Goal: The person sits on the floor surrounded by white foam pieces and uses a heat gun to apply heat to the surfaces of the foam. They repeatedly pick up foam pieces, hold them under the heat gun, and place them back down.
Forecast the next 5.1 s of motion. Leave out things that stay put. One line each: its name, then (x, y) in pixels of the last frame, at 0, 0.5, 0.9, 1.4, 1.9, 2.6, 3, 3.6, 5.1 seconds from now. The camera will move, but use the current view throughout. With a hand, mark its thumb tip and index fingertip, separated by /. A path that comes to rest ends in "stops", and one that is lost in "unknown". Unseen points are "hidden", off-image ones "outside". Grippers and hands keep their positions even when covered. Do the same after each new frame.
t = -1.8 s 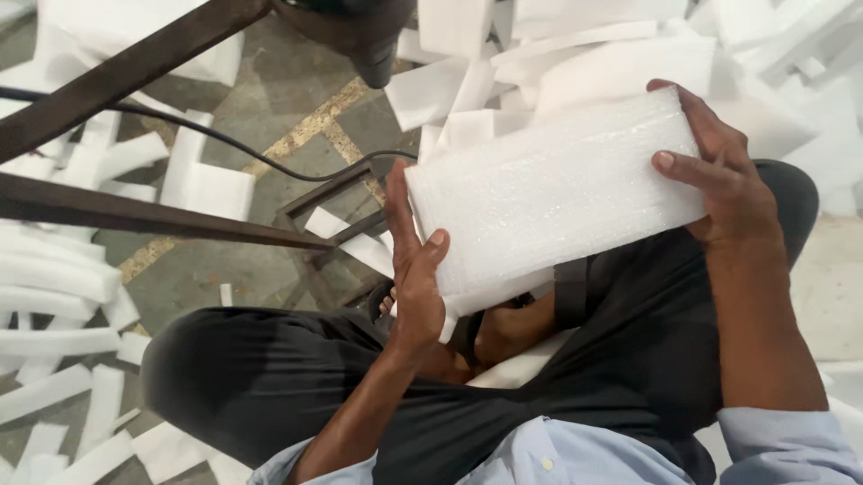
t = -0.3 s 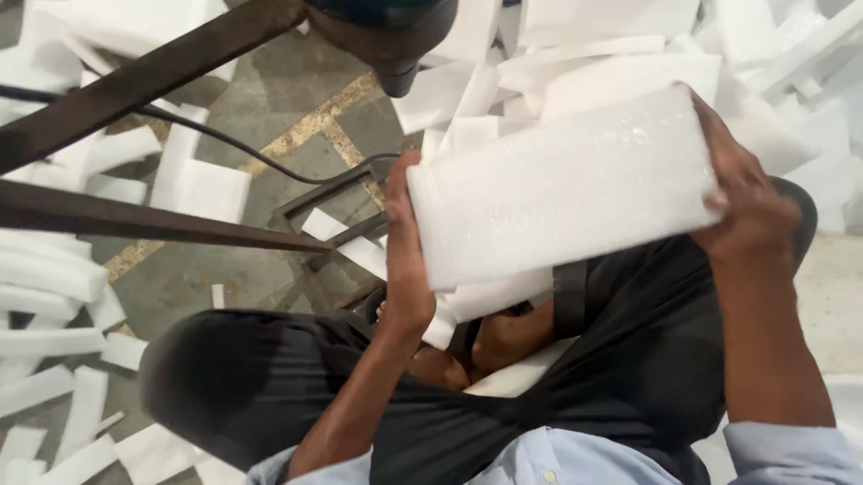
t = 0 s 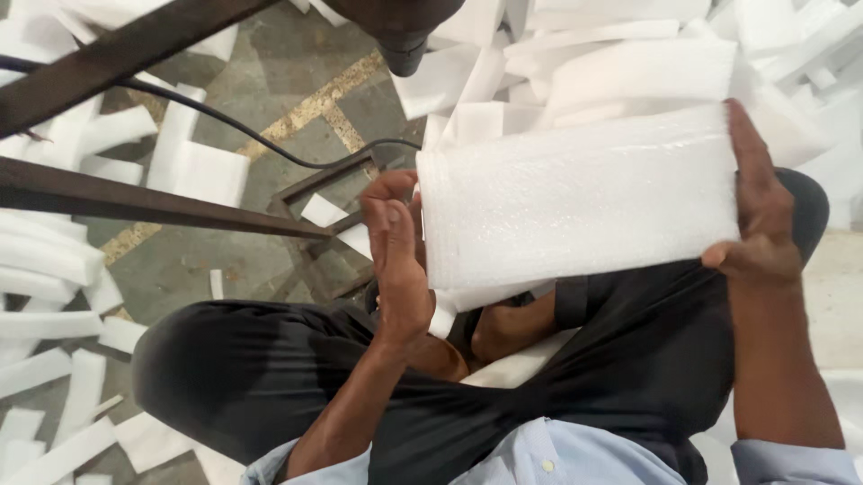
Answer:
white foam box: (580, 198) (543, 214) (517, 181) (509, 140) (534, 141) (531, 128) (525, 161) (565, 148) (504, 55)
left hand: (391, 198)/(414, 172) (444, 225)/(410, 179) (391, 153)/(373, 128) (372, 91)/(361, 104) (390, 172)/(395, 135) (296, 157)/(345, 96) (342, 148)/(397, 109) (425, 204)/(415, 180) (304, 100)/(345, 43)
right hand: (698, 260)/(731, 113) (668, 160)/(622, 120) (627, 102)/(588, 95) (621, 62)/(589, 56) (623, 133)/(656, 50) (610, 201)/(680, 48) (599, 209)/(655, 67) (789, 161)/(687, 175) (479, 75)/(466, 76)

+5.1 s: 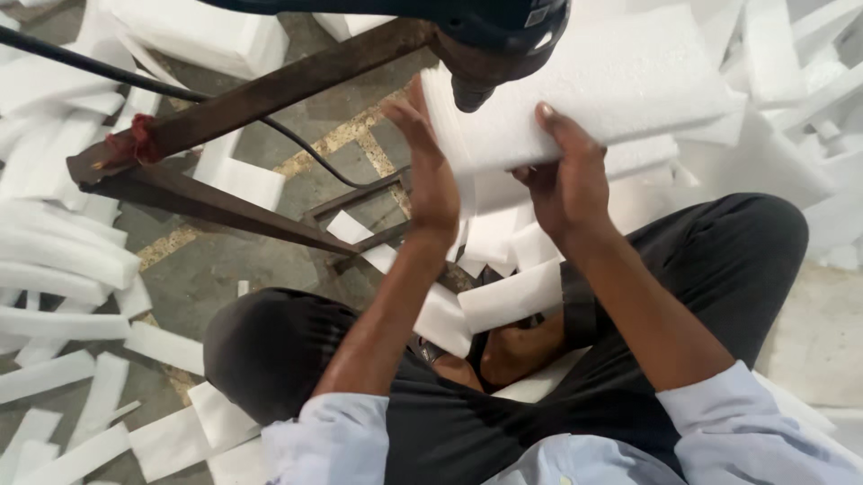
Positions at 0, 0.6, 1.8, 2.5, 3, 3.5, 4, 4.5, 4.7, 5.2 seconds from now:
white foam box: (573, 94) (636, 228) (584, 185) (589, 98) (598, 103) (569, 180) (562, 230) (571, 256) (577, 243) (573, 183)
left hand: (390, 124)/(417, 73) (531, 257)/(489, 197) (486, 210)/(454, 198) (463, 151)/(448, 89) (403, 144)/(432, 113) (376, 162)/(437, 130) (458, 161)/(470, 180) (447, 193)/(475, 210) (445, 193)/(478, 206) (374, 156)/(429, 126)
right hand: (547, 110)/(530, 110) (612, 250)/(601, 228) (563, 246)/(566, 212) (543, 142)/(557, 102) (534, 158)/(527, 145) (530, 152)/(541, 123) (538, 191)/(536, 178) (580, 237)/(593, 197) (658, 294)/(688, 218) (661, 224)/(700, 176)

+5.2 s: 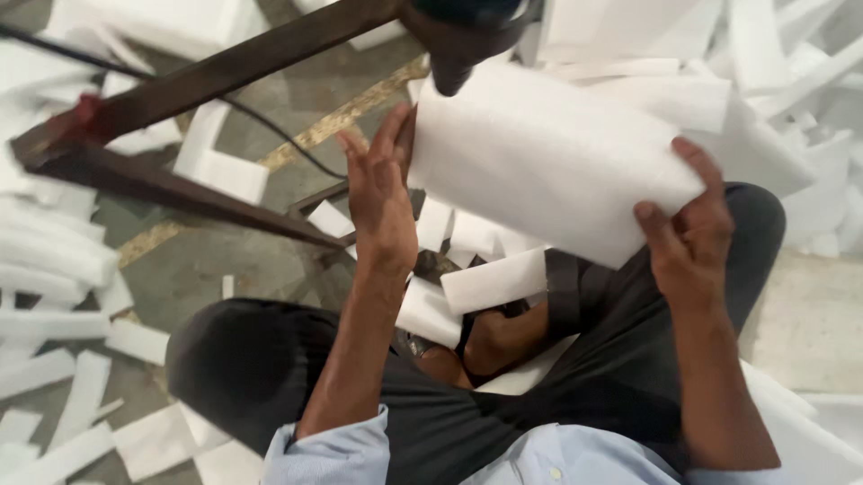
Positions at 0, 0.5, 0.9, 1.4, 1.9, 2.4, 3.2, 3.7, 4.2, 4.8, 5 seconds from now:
white foam box: (550, 162) (565, 201) (544, 194) (550, 230) (541, 118) (557, 113) (598, 219) (661, 244) (803, 211) (821, 243) (720, 202)
small white foam end panel: hidden hidden hidden hidden hidden hidden (498, 172) (498, 172) (498, 172) (598, 171) (564, 199)
left hand: (341, 140)/(401, 108) (428, 167)/(435, 149) (407, 165)/(407, 137) (387, 179)/(417, 148) (359, 159)/(405, 122) (398, 158)/(428, 144) (546, 228)/(522, 201) (597, 266)/(581, 245) (482, 199)/(447, 170) (568, 193)/(538, 159) (548, 247)/(503, 197)
right hand: (641, 202)/(680, 150) (682, 158)/(673, 144) (642, 153)/(632, 135) (722, 273)/(673, 226) (640, 194)/(710, 109) (641, 176)/(685, 107) (685, 230)/(703, 169) (700, 297)/(610, 264) (830, 276)/(802, 235) (802, 285)/(831, 268) (707, 232)/(718, 206)

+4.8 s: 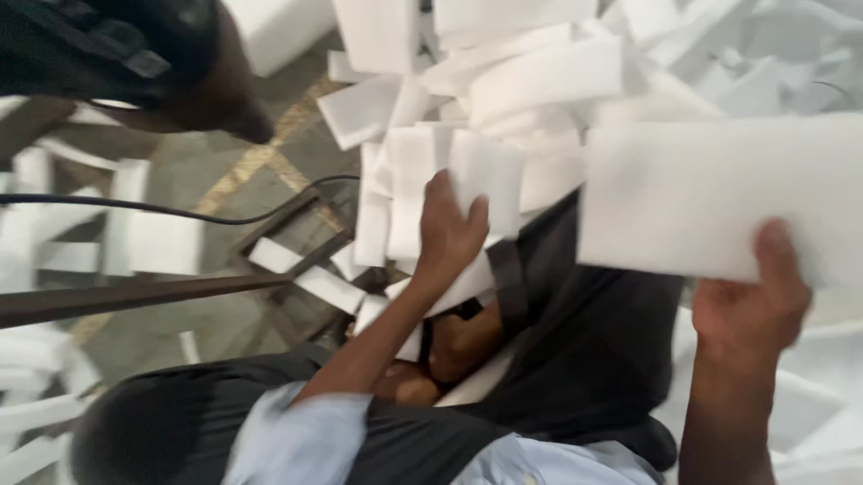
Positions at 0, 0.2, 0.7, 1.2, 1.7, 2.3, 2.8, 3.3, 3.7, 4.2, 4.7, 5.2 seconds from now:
white foam box: (735, 199) (615, 184) (594, 199) (593, 185) (547, 193) (516, 185) (478, 190) (419, 149) (405, 86) (442, 190) (531, 202) (496, 244)
small white foam end panel: (485, 182) (419, 236) (409, 281) (356, 241) (317, 286) (304, 291) (310, 283) (223, 234) (210, 182) (277, 261) (313, 277) (309, 288)
left hand: (483, 199)/(450, 171) (447, 272)/(397, 229) (422, 275)/(395, 230) (405, 294)/(361, 239) (353, 287)/(308, 227) (374, 281)/(301, 230) (340, 268)/(293, 219) (219, 231)/(216, 162) (241, 180)/(181, 135) (261, 253)/(288, 194) (319, 248)/(353, 219) (354, 265)/(327, 203)
right hand: (724, 246)/(751, 222) (605, 219)/(619, 186) (578, 229)/(594, 188) (568, 246)/(563, 227) (527, 244)/(547, 191) (504, 226)/(518, 185) (475, 220)/(490, 182) (427, 165)/(427, 135) (387, 96)/(387, 79) (423, 213)/(440, 177) (511, 258)/(515, 204) (709, 212)/(718, 100)

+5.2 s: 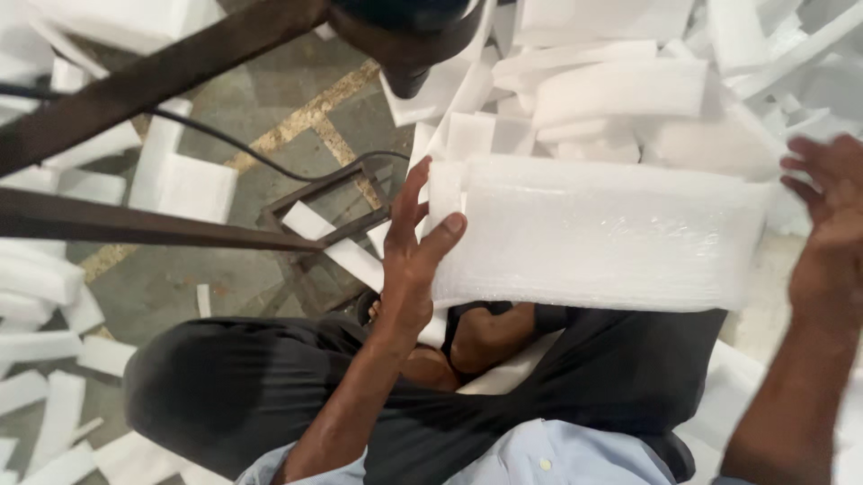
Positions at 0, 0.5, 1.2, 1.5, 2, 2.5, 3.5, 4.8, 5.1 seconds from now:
white foam box: (600, 232) (558, 236) (538, 196) (528, 145) (543, 187) (565, 246) (578, 217) (545, 65) (542, 67)
small white foam end panel: (448, 232) (429, 240) (412, 210) (391, 154) (416, 202) (439, 248) (428, 235) (392, 118) (387, 118)
left hand: (460, 226)/(427, 165) (441, 208)/(416, 170) (394, 164)/(388, 139) (374, 118)/(361, 86) (390, 147)/(389, 125) (418, 201)/(427, 166) (391, 207)/(421, 193) (370, 85)/(371, 82) (387, 126)/(384, 80)
right hand: (822, 234)/(832, 138) (548, 301)/(521, 182) (549, 266)/(490, 163) (528, 222)/(478, 105) (548, 265)/(474, 160) (550, 319)/(507, 228) (556, 292)/(523, 203) (485, 117)/(471, 74) (466, 129)/(462, 107)

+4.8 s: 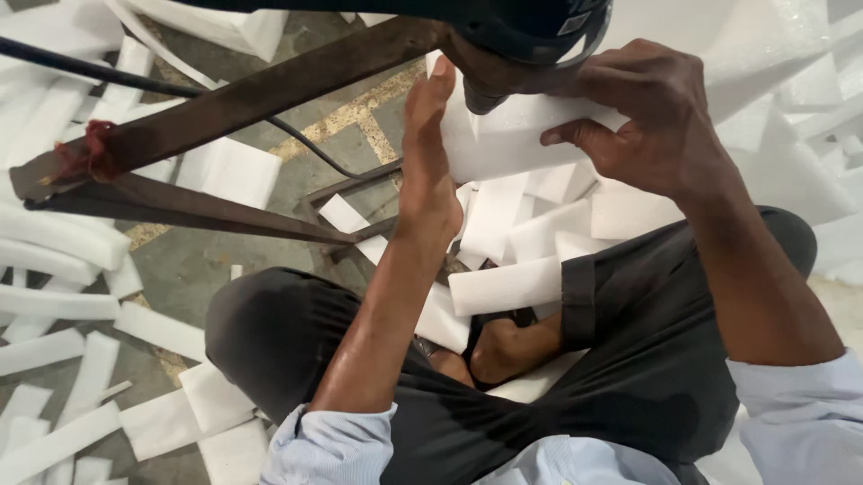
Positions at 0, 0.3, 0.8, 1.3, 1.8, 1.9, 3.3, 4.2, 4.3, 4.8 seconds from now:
white foam box: (627, 88) (623, 90) (631, 96) (618, 163) (592, 152) (597, 164) (653, 217) (590, 187) (594, 175) (614, 222)
small white foam end panel: (456, 121) (450, 121) (439, 120) (463, 140) (447, 131) (452, 154) (490, 241) (446, 183) (451, 170) (474, 214)
left hand: (442, 87)/(429, 78) (453, 131)/(448, 80) (391, 141)/(442, 105) (392, 138)/(417, 121) (438, 128)/(428, 70) (460, 184)/(440, 97) (497, 213)/(483, 170) (409, 159)/(428, 129) (392, 155)/(419, 118) (465, 180)/(463, 155)
right hand: (555, 133)/(553, 89) (530, 142)/(531, 120) (516, 171)/(517, 151) (530, 122)/(545, 109) (539, 65)/(580, 87) (537, 99)/(557, 114) (561, 297)/(562, 266) (552, 160)/(552, 115) (558, 143)/(561, 100) (575, 198)/(582, 157)

